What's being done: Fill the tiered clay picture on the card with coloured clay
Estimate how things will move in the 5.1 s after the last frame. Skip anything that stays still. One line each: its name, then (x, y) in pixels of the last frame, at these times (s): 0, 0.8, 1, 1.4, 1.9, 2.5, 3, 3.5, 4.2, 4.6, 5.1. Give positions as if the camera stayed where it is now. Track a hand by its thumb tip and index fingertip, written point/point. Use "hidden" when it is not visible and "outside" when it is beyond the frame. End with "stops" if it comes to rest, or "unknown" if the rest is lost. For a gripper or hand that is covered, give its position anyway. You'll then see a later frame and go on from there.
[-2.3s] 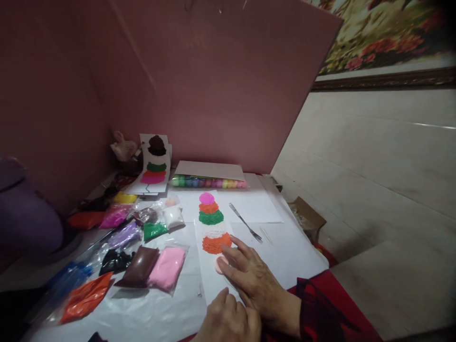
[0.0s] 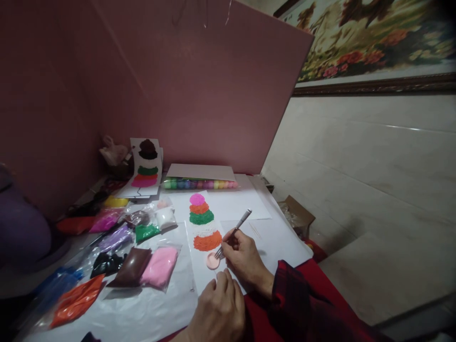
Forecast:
metal fork: (233, 233) (234, 231) (236, 229) (234, 229) (228, 230) (231, 225) (241, 219) (229, 231) (232, 226) (237, 221) (230, 228)
right hand: (224, 241)/(223, 242) (229, 245)/(227, 244) (232, 241)/(230, 240) (223, 237)/(223, 238) (222, 242)/(219, 242) (224, 238)/(225, 237) (232, 227)/(232, 227) (219, 240)/(218, 241) (225, 239)/(225, 237) (229, 229)/(230, 230) (222, 239)/(222, 240)

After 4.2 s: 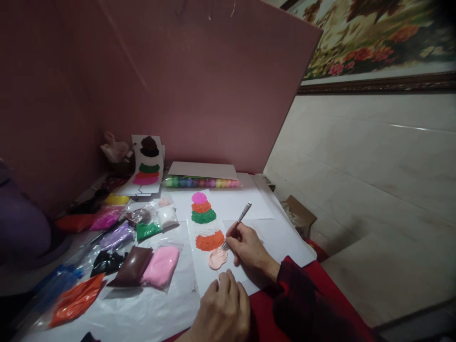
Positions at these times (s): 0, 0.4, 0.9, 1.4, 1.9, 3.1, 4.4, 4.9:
metal fork: (236, 225) (241, 220) (235, 228) (237, 222) (244, 224) (243, 226) (250, 223) (267, 218)
left hand: (239, 294)/(239, 282) (239, 294)/(239, 282) (238, 295)/(240, 282) (238, 295)/(240, 283) (238, 296)/(241, 282) (237, 297)/(240, 283) (214, 239)/(218, 241) (222, 244)/(217, 257)
right hand: (227, 238)/(227, 237) (232, 229)/(233, 230) (225, 238)/(225, 240) (229, 232)/(228, 234) (232, 232)/(234, 233) (232, 235)/(234, 235) (234, 231)/(236, 233) (248, 224)/(250, 224)

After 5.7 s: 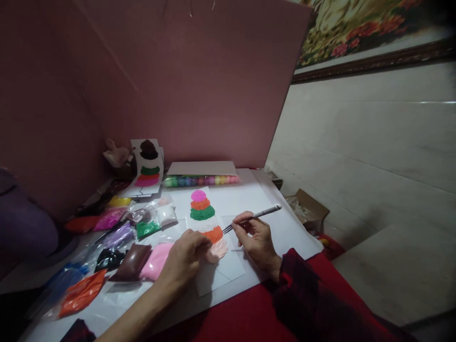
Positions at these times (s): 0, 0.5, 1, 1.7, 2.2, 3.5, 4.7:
metal fork: (251, 219) (251, 220) (249, 221) (249, 222) (244, 228) (244, 223) (241, 228)
left hand: (207, 250)/(211, 250) (206, 253)/(214, 260) (207, 255)/(205, 256) (203, 252)/(209, 253) (211, 242)/(208, 245) (208, 247)/(208, 253) (209, 242)/(211, 233)
right hand: (233, 225)/(234, 226) (235, 225)/(235, 227) (233, 227)/(233, 229) (233, 228)/(232, 230) (228, 236)/(227, 237) (227, 229)/(225, 230) (223, 236)/(221, 234)

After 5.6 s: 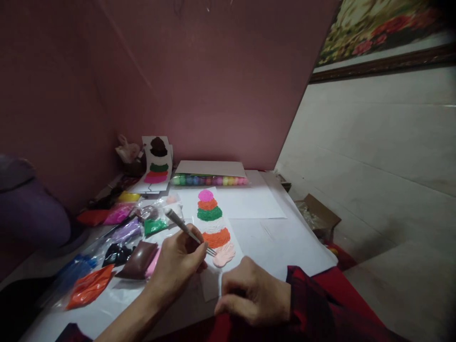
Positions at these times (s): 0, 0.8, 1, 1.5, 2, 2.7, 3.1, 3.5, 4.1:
metal fork: (192, 234) (201, 241) (199, 239) (194, 232) (194, 232) (194, 229) (189, 226) (203, 235) (198, 230)
left hand: (210, 242)/(203, 248) (215, 248)/(212, 254) (211, 247)/(208, 252) (199, 242)/(198, 246) (206, 237)/(202, 245) (201, 238)/(201, 241) (197, 232)/(194, 237) (213, 238)/(211, 242) (206, 239)/(206, 243)

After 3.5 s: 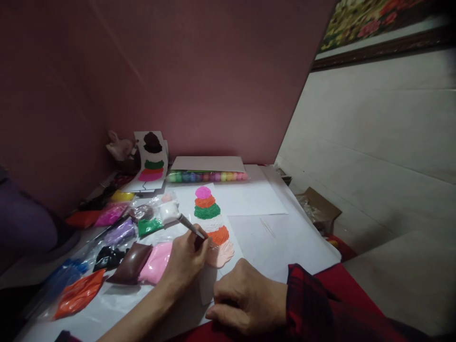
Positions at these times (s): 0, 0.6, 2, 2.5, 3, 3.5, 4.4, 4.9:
metal fork: (199, 236) (194, 230) (201, 244) (193, 239) (195, 241) (192, 238) (198, 242) (188, 234)
left hand: (210, 238)/(208, 243) (203, 240)/(202, 244) (212, 253)/(209, 261) (200, 254)/(200, 259) (205, 249)/(201, 258) (197, 250)/(193, 257) (210, 251)/(207, 259) (201, 243)/(198, 249)

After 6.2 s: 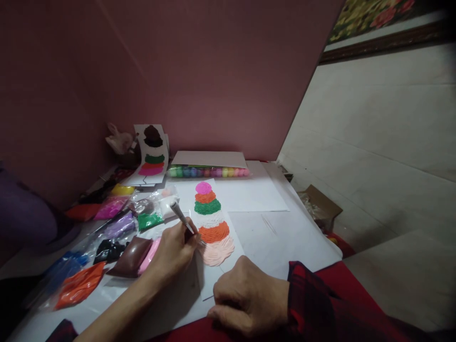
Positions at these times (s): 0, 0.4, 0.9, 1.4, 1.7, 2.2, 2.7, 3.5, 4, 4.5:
metal fork: (189, 227) (183, 224) (193, 230) (186, 226) (188, 226) (181, 222) (187, 227) (194, 235) (186, 230) (189, 233)
left hand: (196, 235)/(194, 240) (193, 231)/(190, 236) (202, 236)/(201, 242) (193, 231)/(190, 237) (196, 234)/(192, 240) (192, 231)/(188, 236) (194, 237)/(192, 242) (204, 248)/(205, 254) (192, 244)/(191, 249) (197, 246)/(194, 253)

